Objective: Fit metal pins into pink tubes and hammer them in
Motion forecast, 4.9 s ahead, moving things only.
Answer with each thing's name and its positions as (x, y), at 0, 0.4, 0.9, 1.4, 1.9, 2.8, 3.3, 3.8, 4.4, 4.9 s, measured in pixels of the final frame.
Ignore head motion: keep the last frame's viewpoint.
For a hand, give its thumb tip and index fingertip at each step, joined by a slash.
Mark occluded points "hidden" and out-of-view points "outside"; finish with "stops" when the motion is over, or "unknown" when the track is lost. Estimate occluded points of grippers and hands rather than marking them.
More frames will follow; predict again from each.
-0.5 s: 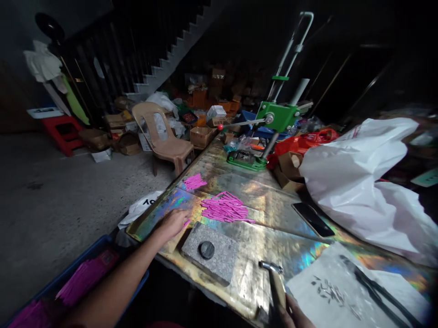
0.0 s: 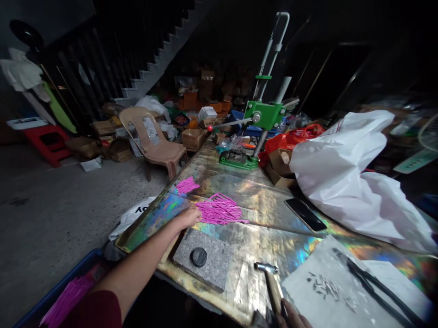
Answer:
pink tube: hidden (209, 229) (237, 292) (236, 279) (240, 289) (247, 299) (244, 299) (232, 279) (235, 281) (224, 269)
small metal pin: hidden hidden hidden hidden hidden (281, 302) (253, 310) (249, 309) (249, 310) hidden
left hand: (197, 220)/(197, 224) (196, 226)/(198, 234) (233, 286)/(232, 282) (249, 292)/(244, 291) (252, 301)/(247, 300) (261, 313)/(256, 313) (256, 313)/(252, 322) (244, 285)/(241, 289) (246, 289)/(243, 294) (232, 274)/(229, 277)

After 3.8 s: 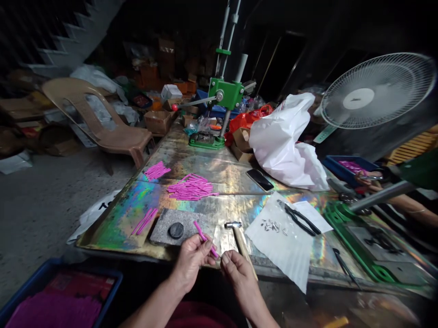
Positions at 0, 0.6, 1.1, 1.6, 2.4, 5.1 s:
pink tube: (205, 240) (208, 241) (198, 235) (160, 224) (162, 223) hidden
left hand: (215, 241)/(213, 245) (217, 243)/(214, 248) (205, 236)/(203, 239) (169, 225)/(168, 227) (167, 226)/(170, 230) (180, 199)/(178, 204)
right hand: (222, 254)/(227, 269) (222, 254)/(222, 269) (231, 248)/(232, 263) (240, 251)/(242, 245) (242, 247)/(243, 248) unknown

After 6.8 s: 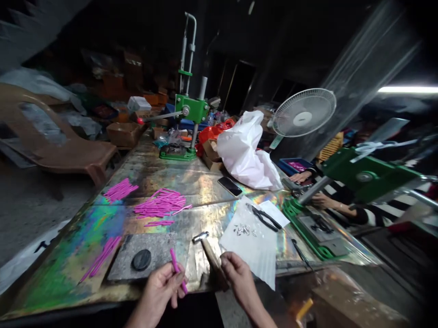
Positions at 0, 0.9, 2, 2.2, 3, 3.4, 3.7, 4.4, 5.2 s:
pink tube: (178, 271) (185, 277) (187, 283) (189, 282) (183, 271) (176, 265) (177, 266) (177, 266) (121, 255)
small metal pin: hidden hidden (229, 247) (217, 258) (196, 281) (192, 283) (192, 284) (191, 283) hidden
left hand: (187, 273)/(186, 280) (194, 278)/(191, 286) (198, 285)/(193, 291) (201, 282)/(197, 290) (193, 272)/(191, 278) (185, 266)/(184, 268) (186, 266)/(185, 269) (185, 265)/(186, 269) (132, 254)/(130, 259)
right hand: (222, 258)/(221, 266) (240, 237)/(242, 239) (229, 247)/(233, 253) (219, 255)/(221, 263) (198, 277)/(203, 291) (194, 280)/(200, 294) (195, 281)/(199, 293) (192, 279)/(198, 290) (216, 266)/(220, 277)

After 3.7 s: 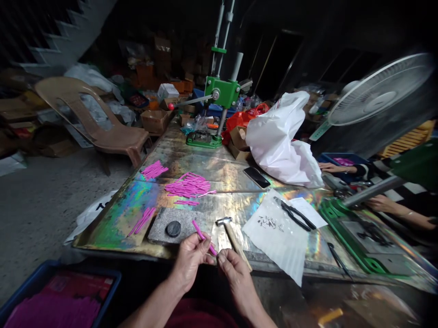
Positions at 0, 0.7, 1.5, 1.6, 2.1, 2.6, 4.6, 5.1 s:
wooden-handled hammer: (233, 240) (233, 240) (231, 237) (231, 236) (231, 238) (228, 228) hidden hidden
pink tube: (204, 238) (204, 238) (158, 219) (158, 220) (167, 221) (172, 221) (137, 222) hidden
left hand: (213, 239)/(211, 242) (212, 239)/(211, 242) (167, 221)/(165, 224) (166, 222)/(166, 224) (170, 225)/(172, 228) (173, 225)/(177, 232) (136, 228)/(138, 231) (177, 200)/(177, 204)
right hand: (220, 253)/(223, 265) (217, 251)/(222, 262) (239, 247)/(241, 258) (238, 247)/(241, 257) (234, 250)/(235, 247) (229, 242)/(231, 241) unknown

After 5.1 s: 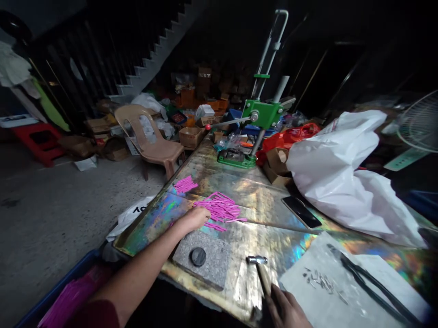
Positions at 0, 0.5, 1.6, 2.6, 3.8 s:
pink tube: hidden hidden (228, 236) (231, 270) (231, 274)

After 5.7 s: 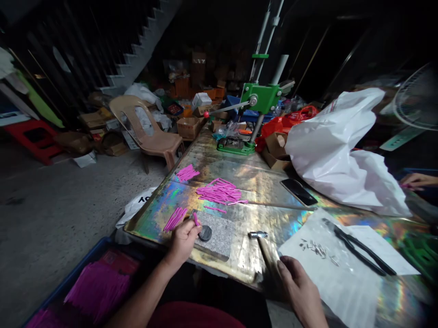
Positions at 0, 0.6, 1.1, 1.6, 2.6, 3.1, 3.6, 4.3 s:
wooden-handled hammer: hidden (269, 243) (229, 233) (235, 217) (259, 244) (265, 250) (268, 253) (274, 258)
pink tube: (196, 220) (205, 224) (204, 227) (206, 227) (172, 218) hidden hidden hidden
pink tube: (215, 210) (215, 210) (215, 210) (215, 210) (215, 210) (215, 210) (215, 210) (238, 248)
left hand: (200, 226)/(202, 230) (203, 228)/(206, 234) (202, 228)/(206, 235) (203, 227)/(207, 236) (169, 223)/(173, 226) (199, 205)/(201, 208) (214, 206)/(213, 212) (251, 264)/(242, 265)

